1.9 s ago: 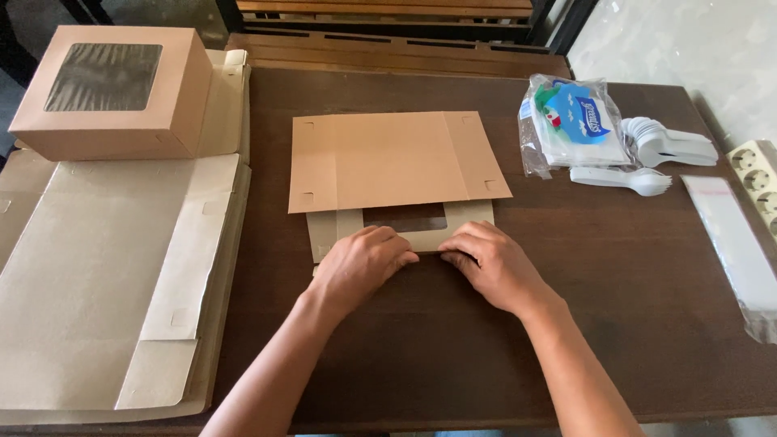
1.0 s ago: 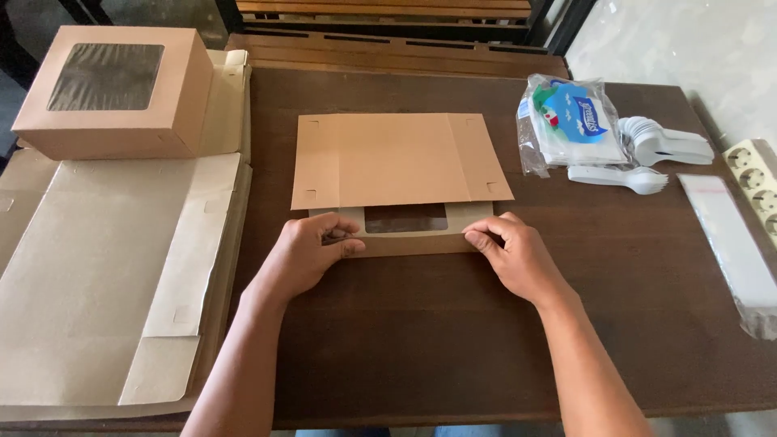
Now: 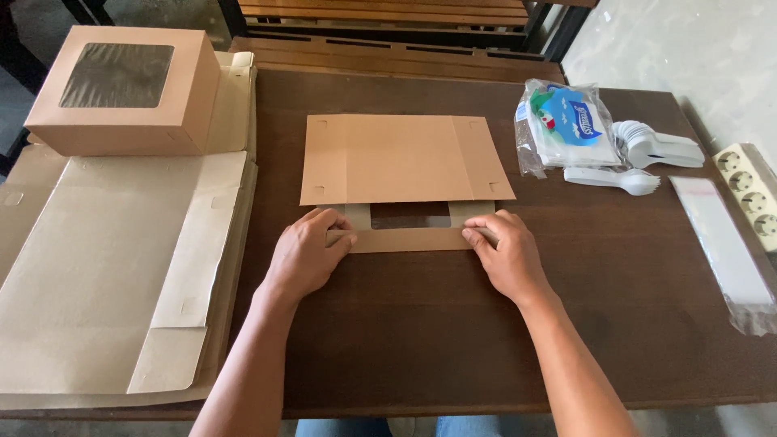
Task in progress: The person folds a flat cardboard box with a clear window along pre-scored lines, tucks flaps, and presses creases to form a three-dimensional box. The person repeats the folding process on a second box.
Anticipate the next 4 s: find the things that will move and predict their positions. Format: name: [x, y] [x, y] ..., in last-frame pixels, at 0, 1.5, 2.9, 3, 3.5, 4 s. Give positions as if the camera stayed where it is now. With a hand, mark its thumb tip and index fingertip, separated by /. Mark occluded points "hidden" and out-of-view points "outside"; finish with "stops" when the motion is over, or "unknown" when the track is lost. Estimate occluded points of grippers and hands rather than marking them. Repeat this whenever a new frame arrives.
left hand: [353, 242]/[347, 234] [384, 286]/[386, 254] [404, 286]/[407, 251] [401, 285]/[403, 255] [347, 274]/[348, 251] [329, 277]/[337, 228]
right hand: [466, 230]/[467, 227] [470, 271]/[450, 259] [432, 282]/[418, 258] [435, 281]/[420, 260] [438, 280]/[422, 259] [352, 288]/[350, 272]

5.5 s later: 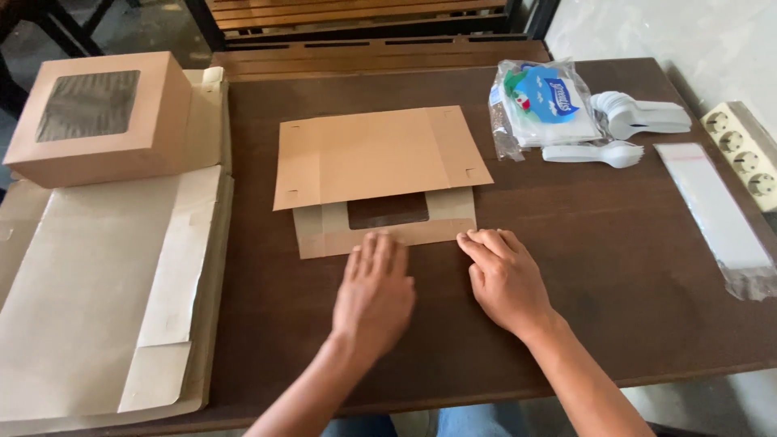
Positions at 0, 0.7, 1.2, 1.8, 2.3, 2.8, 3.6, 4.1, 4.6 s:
flat brown cardboard box blank with clear window: [382, 180] [381, 180] [379, 181] [371, 180] [378, 180] [388, 212] [394, 280] [385, 225] [385, 244]
left hand: [410, 280]/[401, 243] [403, 287]/[403, 243] [330, 295]/[327, 250] [318, 296]/[310, 245] [324, 300]/[328, 253] [327, 341]/[337, 293] [359, 344]/[376, 302] [353, 194]/[363, 154] [332, 253]/[343, 230]
right hand: [484, 261]/[463, 247] [484, 261]/[463, 245] [477, 256]/[460, 239] [341, 273]/[329, 263] [443, 259]/[430, 237] [470, 284]/[470, 264] [462, 410]/[468, 353] [459, 408]/[466, 353] [457, 406]/[465, 348]

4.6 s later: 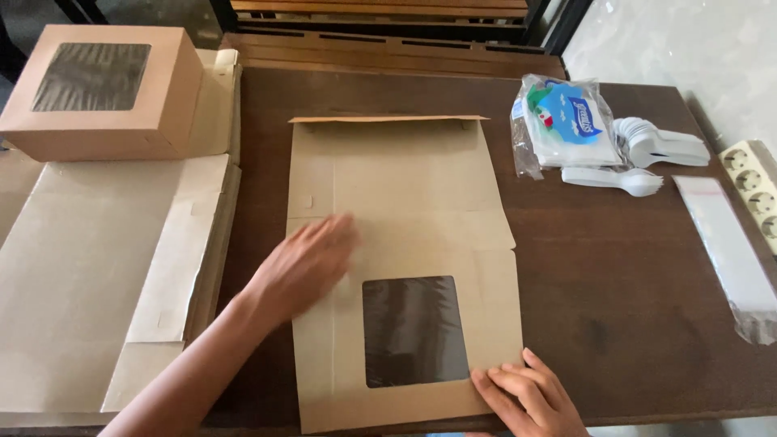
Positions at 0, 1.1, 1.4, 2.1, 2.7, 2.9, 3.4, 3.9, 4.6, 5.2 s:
flat brown cardboard box blank with clear window: [401, 255] [395, 260] [398, 251] [402, 214] [395, 213] [395, 212] [395, 211] [397, 210] [392, 209] [390, 212]
left hand: [344, 259]/[356, 236] [304, 358]/[330, 320] [337, 334]/[332, 305] [316, 262]/[299, 247] [323, 264]/[307, 230] [320, 267]/[321, 241] [343, 272]/[344, 244] [354, 277]/[343, 240] [350, 275]/[343, 238] [345, 297]/[359, 286]
right hand: [465, 433]/[477, 373] [520, 399]/[501, 373] [572, 332]/[555, 325] [460, 138]/[468, 124] [442, 167]/[453, 161] [443, 165]/[454, 159] [403, 186]/[395, 169] [317, 207]/[324, 178] [356, 308]/[359, 276] [366, 303]/[352, 289]

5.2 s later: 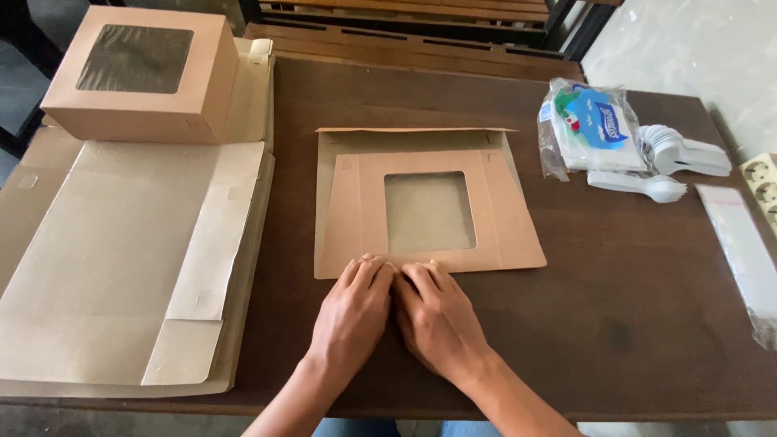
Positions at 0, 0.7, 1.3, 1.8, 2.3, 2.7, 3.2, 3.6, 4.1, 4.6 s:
left hand: [376, 284]/[390, 274] [393, 302]/[399, 266] [412, 304]/[419, 271] [427, 302]/[431, 267] [446, 301]/[454, 267] [467, 314]/[472, 267] [484, 320]/[496, 265] [486, 316]/[487, 263] [439, 320]/[429, 266] [369, 316]/[361, 269]
right hand: [400, 290]/[386, 275] [413, 292]/[411, 268] [437, 288]/[432, 268] [459, 286]/[458, 267] [479, 287]/[476, 266] [497, 290]/[490, 268] [522, 288]/[512, 267] [526, 288]/[513, 264] stops

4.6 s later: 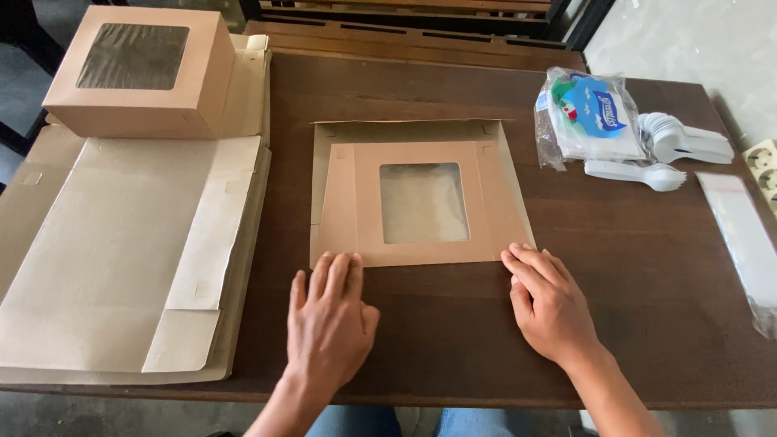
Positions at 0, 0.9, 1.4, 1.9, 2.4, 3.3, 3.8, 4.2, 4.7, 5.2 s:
flat brown cardboard box blank with clear window: [419, 194] [415, 193] [418, 194] [422, 194] [424, 195] [422, 194] [420, 196] [417, 208] [447, 244] [449, 246]
left hand: [362, 305]/[354, 259] [342, 303]/[348, 261] [341, 303]/[348, 259] [357, 304]/[350, 261] [495, 305]/[501, 254] [381, 307]/[387, 258] [347, 304]/[348, 261] [369, 333]/[368, 291] [574, 402]/[545, 378] [332, 278]/[361, 242]
right hand: [522, 279]/[505, 254] [383, 289]/[370, 263] [467, 285]/[457, 259] [519, 282]/[507, 257] [520, 280]/[510, 259] [522, 283]/[509, 259] [520, 284]/[506, 259] [515, 284]/[520, 252] [538, 304]/[543, 270] [489, 363]/[509, 308]

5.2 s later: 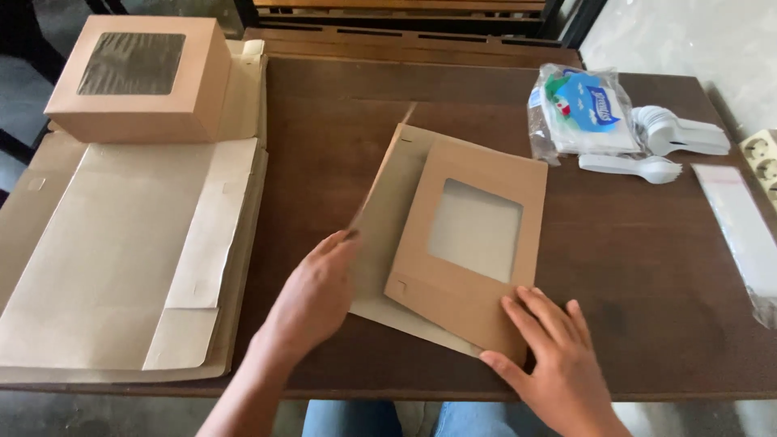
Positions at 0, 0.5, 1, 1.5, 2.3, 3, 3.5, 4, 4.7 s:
flat brown cardboard box blank with clear window: [447, 240] [429, 261] [406, 263] [458, 243] [453, 175] [442, 176] [448, 175] [453, 175] [455, 175]
left hand: [332, 274]/[359, 238] [346, 389]/[338, 297] [336, 396]/[322, 323] [330, 327]/[316, 333] [335, 224]/[319, 252] [335, 233]/[332, 219] [335, 246]/[331, 227] [344, 248]/[330, 224] [358, 246]/[332, 228]
right hand: [489, 355]/[508, 300] [556, 364]/[560, 332] [517, 356]/[530, 313] [624, 308]/[623, 339] [588, 222]/[617, 207] [349, 259]/[338, 247] [357, 261]/[346, 253] [376, 258]/[359, 250] [388, 253]/[356, 231]

